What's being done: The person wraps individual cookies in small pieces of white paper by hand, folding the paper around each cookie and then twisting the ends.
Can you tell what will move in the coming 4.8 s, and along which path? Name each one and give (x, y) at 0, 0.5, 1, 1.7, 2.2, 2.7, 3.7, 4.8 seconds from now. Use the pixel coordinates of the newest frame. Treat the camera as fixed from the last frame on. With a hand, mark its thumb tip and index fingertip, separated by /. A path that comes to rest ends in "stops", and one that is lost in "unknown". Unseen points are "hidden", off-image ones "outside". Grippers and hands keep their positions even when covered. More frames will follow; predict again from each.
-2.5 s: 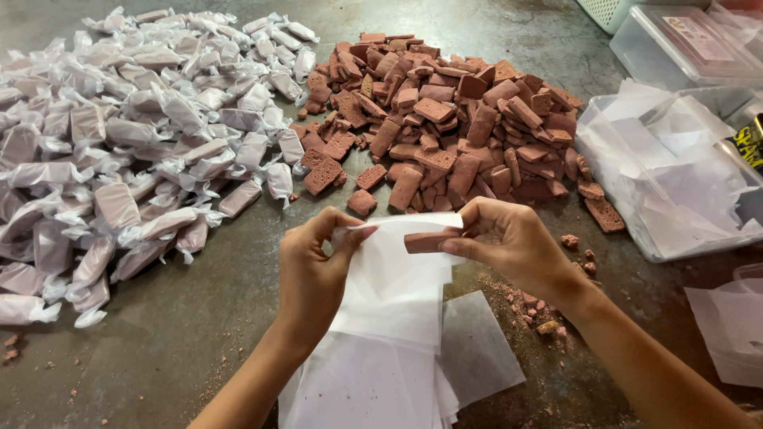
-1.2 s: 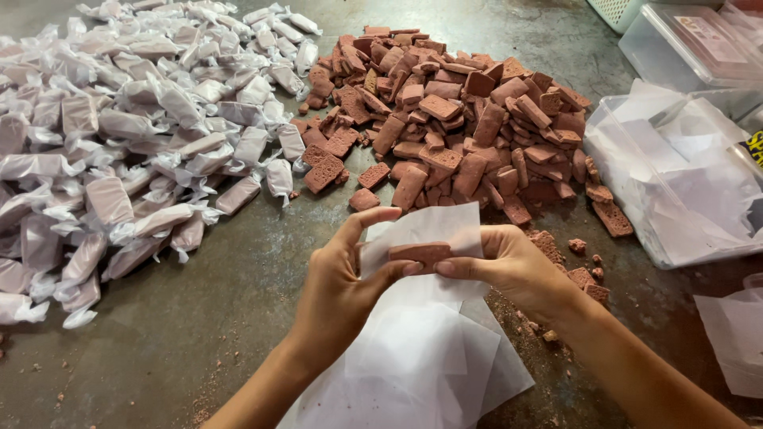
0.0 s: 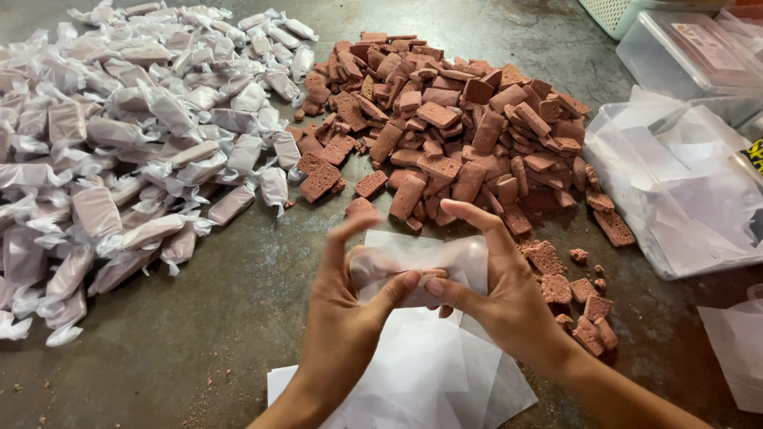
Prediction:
reddish-brown cookie: (417, 275) (431, 275) (437, 267) (230, 76) hidden hidden hidden hidden
white wrapping paper: (420, 269) (431, 273) (437, 266) (229, 71) hidden hidden hidden hidden
reddish-brown cookie: hidden hidden hidden hidden (493, 186) (424, 265) (414, 273) (435, 269)
white wrapping paper: hidden hidden hidden hidden (405, 256) (417, 256) (418, 267) (435, 268)
left hand: (416, 277)/(382, 228) (427, 292)/(426, 270) (412, 283)/(410, 311) (398, 319)/(375, 308) (365, 255)/(369, 245) (410, 279)/(386, 238) (406, 273)/(391, 280) (420, 300)/(422, 246)
right hand: (429, 287)/(450, 203) (455, 294)/(455, 271) (479, 250)/(487, 249) (500, 220)/(504, 201) (520, 198)/(517, 183) (446, 265)/(459, 224) (443, 305)/(454, 251) (465, 249)/(469, 248)

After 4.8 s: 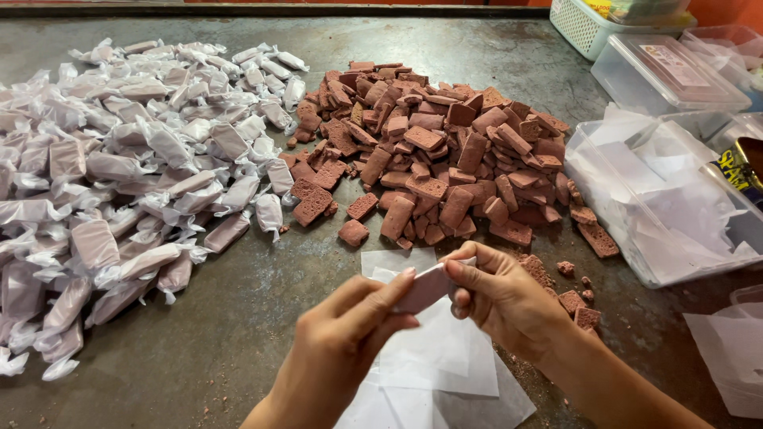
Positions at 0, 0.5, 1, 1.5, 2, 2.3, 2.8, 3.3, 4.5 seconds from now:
reddish-brown cookie: (426, 288) (447, 323) hidden hidden hidden hidden hidden hidden hidden
white wrapping paper: (426, 287) (447, 322) hidden hidden hidden hidden hidden hidden hidden
reddish-brown cookie: hidden hidden hidden (518, 227) (422, 308) (414, 292) (416, 291) (415, 292) (404, 298)
white wrapping paper: hidden hidden (425, 329) (397, 298) (408, 314) (408, 297) (412, 293) (414, 298) (404, 296)
left hand: (412, 319)/(410, 267) (442, 351)/(409, 349) (397, 324)/(380, 304) (360, 279)/(358, 271) (410, 305)/(406, 270) (406, 301)/(397, 257) (404, 298)/(396, 266) (400, 294)/(389, 270) (402, 298)/(394, 288)
right hand: (454, 268)/(458, 266) (438, 288)/(459, 275) (494, 230)/(497, 200) (523, 243)/(516, 223) (432, 319)/(426, 255) (436, 301)/(422, 279) (436, 301)/(425, 275) (436, 301)/(421, 280) (444, 345)/(436, 266)

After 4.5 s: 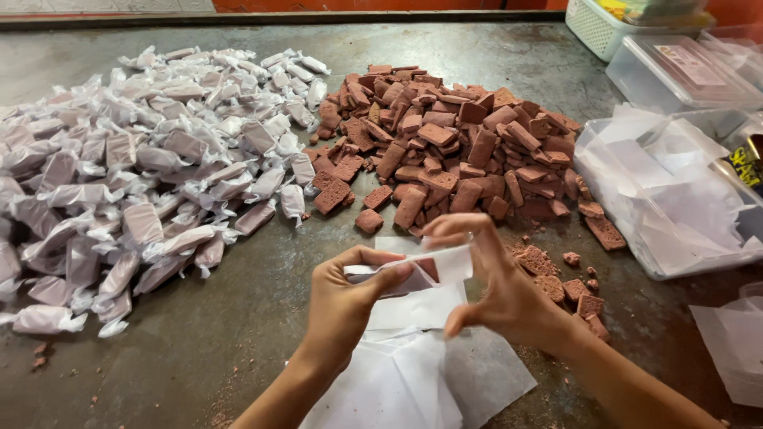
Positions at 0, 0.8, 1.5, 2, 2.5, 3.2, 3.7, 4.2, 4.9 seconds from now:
reddish-brown cookie: (414, 273) (444, 271) (438, 261) (300, 70) hidden hidden hidden hidden hidden
white wrapping paper: (414, 271) (444, 268) (438, 261) (297, 56) hidden hidden hidden hidden hidden
reddish-brown cookie: hidden hidden hidden hidden (504, 180) (429, 266) (429, 266) (424, 264) (425, 272)
white wrapping paper: (415, 309) (415, 309) (415, 309) (415, 309) (407, 272) (415, 248) (425, 263) (420, 266) (426, 277)
left hand: (412, 272)/(405, 264) (439, 297)/(437, 268) (418, 276)/(408, 295) (338, 222)/(319, 177) (370, 251)/(356, 253) (402, 257)/(411, 254) (420, 274)/(420, 257) (419, 274)/(419, 257) (420, 282)/(410, 293)
right hand: (447, 307)/(443, 243) (452, 264)/(454, 259) (473, 242)/(482, 243) (494, 204)/(493, 211) (517, 190)/(529, 169) (446, 255)/(448, 241) (442, 262)/(454, 208) (445, 255)/(450, 271) (441, 254)/(438, 256)

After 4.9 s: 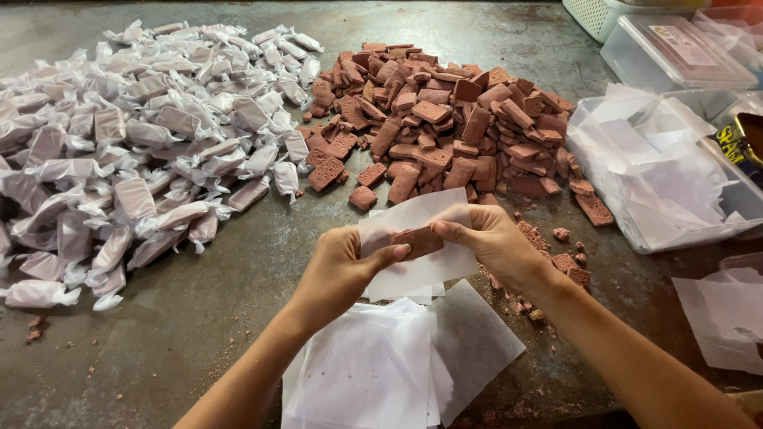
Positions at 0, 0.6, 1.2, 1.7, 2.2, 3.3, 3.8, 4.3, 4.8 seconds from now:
reddish-brown cookie: (417, 242) (419, 243) (430, 246) (434, 228) (432, 240) hidden hidden hidden hidden
white wrapping paper: (417, 243) (415, 235) (432, 242) (436, 226) (434, 239) hidden hidden hidden hidden
reddish-brown cookie: hidden hidden hidden hidden hidden (445, 193) (404, 226) (428, 247) (428, 259)
white wrapping paper: (412, 275) (412, 275) (412, 275) (412, 275) (412, 275) (398, 256) (394, 247) (423, 261) (422, 282)
left hand: (412, 250)/(402, 261) (423, 258)/(419, 235) (424, 255)/(420, 240) (409, 246)/(416, 222) (404, 251)/(411, 256) (359, 217)/(368, 212) (390, 229)/(385, 211) (417, 252)/(414, 234) (426, 263)/(422, 245)
right hand: (433, 226)/(430, 229) (428, 242)/(420, 231) (431, 247)/(427, 228) (456, 214)/(462, 213) (450, 216)/(453, 213) (466, 211)/(469, 192) (437, 212)/(451, 180) (454, 237)/(448, 234) (441, 257)/(439, 246)

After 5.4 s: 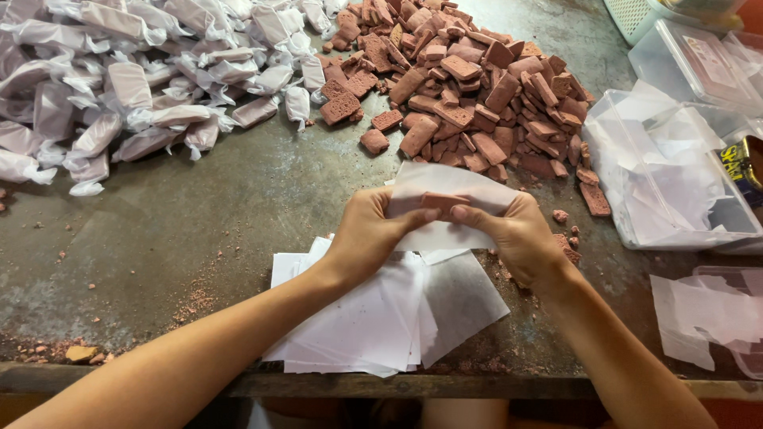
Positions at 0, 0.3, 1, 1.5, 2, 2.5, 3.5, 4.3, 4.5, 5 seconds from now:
reddish-brown cookie: (445, 207) (462, 191) (431, 199) (435, 212) (451, 220) (455, 208) (467, 218) hidden hidden hidden
white wrapping paper: (451, 207) (466, 187) (431, 195) (431, 209) (452, 217) (456, 207) (468, 217) hidden hidden hidden
reddish-brown cookie: hidden hidden hidden hidden hidden hidden hidden hidden (483, 153) (445, 183)
white wrapping paper: (442, 253) (442, 253) (442, 253) (442, 253) (442, 253) (442, 253) (442, 253) (424, 198) (413, 176) (436, 181)
left hand: (443, 213)/(437, 209) (414, 206)/(429, 133) (437, 194)/(418, 190) (442, 224)/(445, 185) (448, 221)/(451, 204) (439, 211)/(447, 192) (445, 224)/(432, 225) (402, 187)/(390, 200) (391, 182)/(389, 188) (416, 185)/(428, 186)
right hand: (454, 211)/(453, 197) (475, 201)/(472, 190) (476, 190)/(492, 178) (468, 213)/(458, 211) (459, 233)/(455, 202) (486, 210)/(487, 205) (478, 200)/(478, 203) (487, 170)/(490, 153) (490, 170)/(497, 168) (456, 201)/(463, 196)

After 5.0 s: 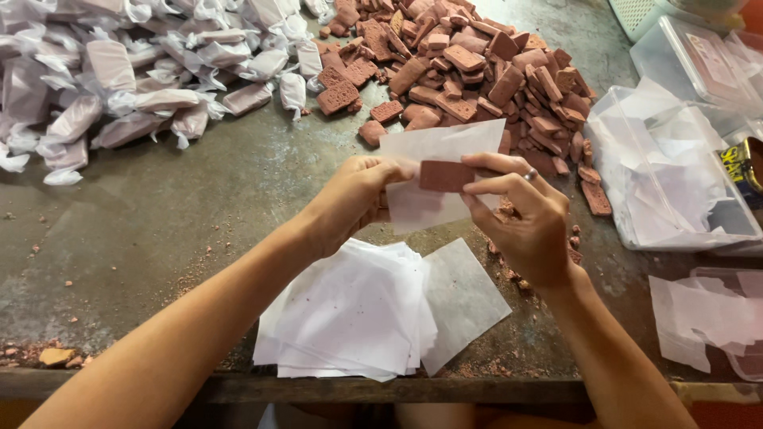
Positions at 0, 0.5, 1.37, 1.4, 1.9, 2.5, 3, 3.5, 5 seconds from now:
reddish-brown cookie: (447, 176) (446, 197) (475, 184) (473, 183) (466, 198) (448, 193) (458, 199) (462, 202) hidden
white wrapping paper: (439, 174) (445, 197) (482, 182) (479, 182) (459, 186) (447, 187) (456, 197) (461, 200) hidden
translucent wrapping paper: (461, 303) (461, 303) (461, 303) (461, 303) (461, 303) (461, 303) (461, 303) (461, 303) (444, 245)
left hand: (416, 177)/(429, 179) (440, 209)/(436, 204) (431, 206)/(453, 119) (439, 215)/(461, 140) (459, 211)/(453, 202) (447, 198)/(422, 167) (452, 205)/(457, 189) (443, 186)/(420, 204) (414, 220)/(408, 218)
right hand: (458, 195)/(466, 191) (471, 193)/(469, 196) (494, 179)/(482, 169) (491, 183)/(476, 171) (470, 204)/(457, 199) (457, 205)/(496, 130) (484, 211)/(485, 196) (501, 186)/(510, 190) (539, 199)/(544, 179)

